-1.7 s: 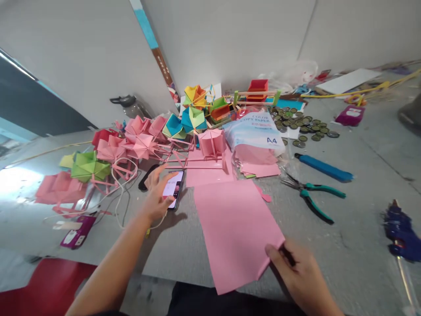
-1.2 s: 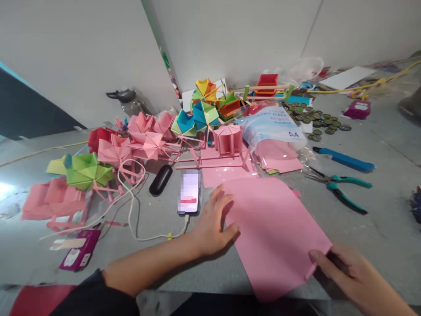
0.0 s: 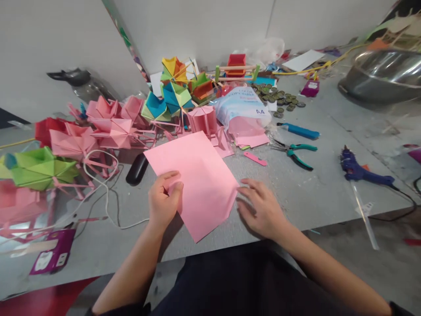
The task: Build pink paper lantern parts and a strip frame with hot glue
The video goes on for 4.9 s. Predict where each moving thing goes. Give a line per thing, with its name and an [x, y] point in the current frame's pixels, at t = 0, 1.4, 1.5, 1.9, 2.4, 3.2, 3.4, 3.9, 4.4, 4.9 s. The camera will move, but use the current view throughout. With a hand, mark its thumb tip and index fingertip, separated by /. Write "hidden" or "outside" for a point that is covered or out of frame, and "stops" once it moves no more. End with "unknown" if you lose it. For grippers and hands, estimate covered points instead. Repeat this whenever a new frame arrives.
pink A4 paper sheet: [194, 180] [202, 179] [202, 179] [198, 177] [199, 177] [188, 180] [191, 180] [198, 168] [202, 165] [200, 171]
left hand: [180, 181]/[177, 173] [224, 211]/[232, 201] [222, 211]/[231, 202] [227, 218]/[229, 200] [231, 204]/[226, 206] [176, 189]/[174, 198] [182, 192]/[176, 203] [196, 196]/[194, 205] [203, 190]/[201, 198] [209, 194]/[205, 204]
right hand: [239, 203]/[235, 191] [254, 215]/[246, 206] [252, 216]/[245, 207] [251, 226]/[244, 220] [240, 250]/[226, 224] [239, 202]/[243, 173] [233, 233]/[223, 200] [233, 220]/[230, 197] [231, 207]/[229, 189] [232, 225]/[227, 193]

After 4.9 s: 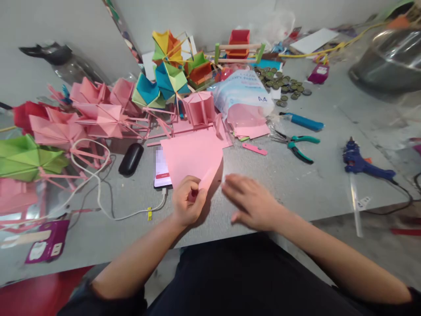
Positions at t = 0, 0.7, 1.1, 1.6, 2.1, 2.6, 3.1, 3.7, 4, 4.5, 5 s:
left hand: [203, 187]/[199, 198] [214, 194]/[210, 202] [218, 195]/[215, 200] [227, 204]/[227, 202] [223, 207]/[237, 203] [222, 204]/[232, 200] [236, 234]/[239, 201] [236, 234]/[240, 201] [236, 231]/[240, 201] [236, 232]/[241, 200] [234, 234]/[241, 199]
right hand: [226, 218]/[222, 186] [273, 200]/[285, 172] [277, 207]/[278, 178] [268, 215]/[265, 198] [239, 213]/[236, 196] [246, 211]/[243, 199] [249, 214]/[245, 201] [251, 217]/[243, 200] [252, 217]/[244, 200] [252, 218]/[243, 200] [249, 218]/[241, 198]

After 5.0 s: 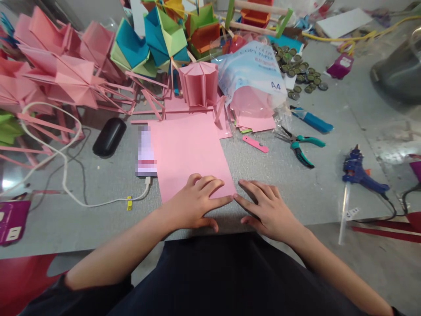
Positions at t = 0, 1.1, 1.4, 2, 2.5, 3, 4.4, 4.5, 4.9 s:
left hand: [220, 233]/[234, 197] [222, 231]/[227, 199] [221, 230]/[228, 199] [221, 228]/[228, 198] [217, 222]/[227, 198] [218, 222]/[227, 198] [220, 222]/[227, 198] [220, 222]/[227, 198] [218, 219]/[223, 198]
right hand: [239, 217]/[233, 196] [233, 216]/[227, 191] [228, 218]/[224, 187] [236, 217]/[232, 194] [238, 215]/[236, 197] [237, 214]/[235, 196] [225, 221]/[226, 187] [227, 220]/[227, 190] [224, 219]/[226, 189]

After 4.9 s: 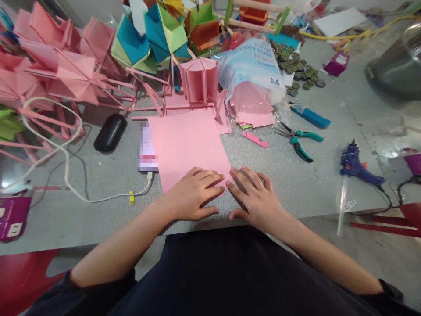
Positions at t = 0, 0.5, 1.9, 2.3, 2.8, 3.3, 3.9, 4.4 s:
pink A4 paper sheet: [190, 155] [189, 155] [198, 162] [198, 161] [197, 161] [198, 162] [200, 164] [210, 182]
left hand: [219, 213]/[224, 192] [223, 207]/[218, 192] [227, 211]/[226, 203] [228, 210]/[227, 202] [225, 210]/[221, 192] [218, 195]/[218, 194] [219, 205]/[218, 204] [165, 154]/[158, 137]
right hand: [225, 213]/[227, 184] [218, 211]/[221, 178] [218, 224]/[222, 186] [227, 219]/[225, 194] [222, 219]/[222, 191] [222, 204]/[222, 187] [226, 194]/[225, 198] [236, 206]/[232, 212]

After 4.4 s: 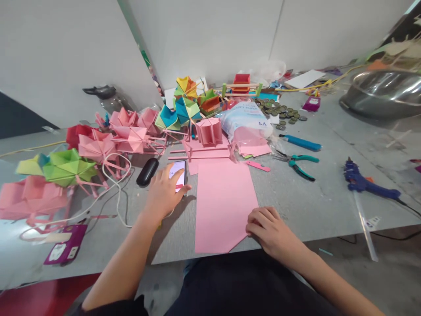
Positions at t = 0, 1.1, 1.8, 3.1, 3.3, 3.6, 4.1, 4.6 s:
pink A4 paper sheet: [224, 205] [227, 199] [227, 202] [227, 202] [228, 201] [228, 202] [229, 204] [233, 220]
left hand: [187, 183]/[182, 170] [248, 269]/[245, 238] [244, 258]/[241, 238] [199, 200]/[198, 186] [238, 245]/[241, 232] [238, 233]/[242, 226] [227, 229]/[230, 219] [205, 219]/[201, 210]
right hand: [251, 227]/[248, 233] [254, 232]/[249, 236] [254, 245]/[244, 235] [253, 238]/[246, 235] [252, 240]/[246, 236] [251, 244]/[245, 236] [253, 243]/[250, 246] [269, 252]/[261, 264]

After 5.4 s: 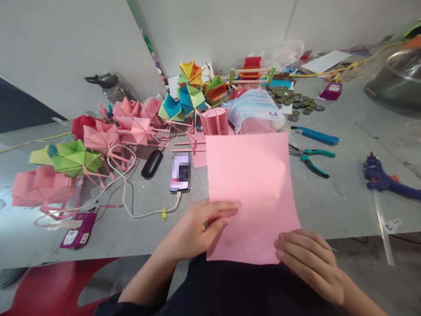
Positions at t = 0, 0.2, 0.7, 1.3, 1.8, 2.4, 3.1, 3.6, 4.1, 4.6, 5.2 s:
pink A4 paper sheet: [251, 197] [244, 183] [237, 183] [233, 181] [233, 175] [236, 183] [226, 170] stops
left hand: [223, 217]/[238, 208] [219, 202]/[227, 193] [215, 195]/[222, 188] [211, 194]/[217, 186] [211, 191]/[216, 185] [219, 195]/[220, 181] [244, 208]/[248, 196] [244, 208]/[250, 196] unknown

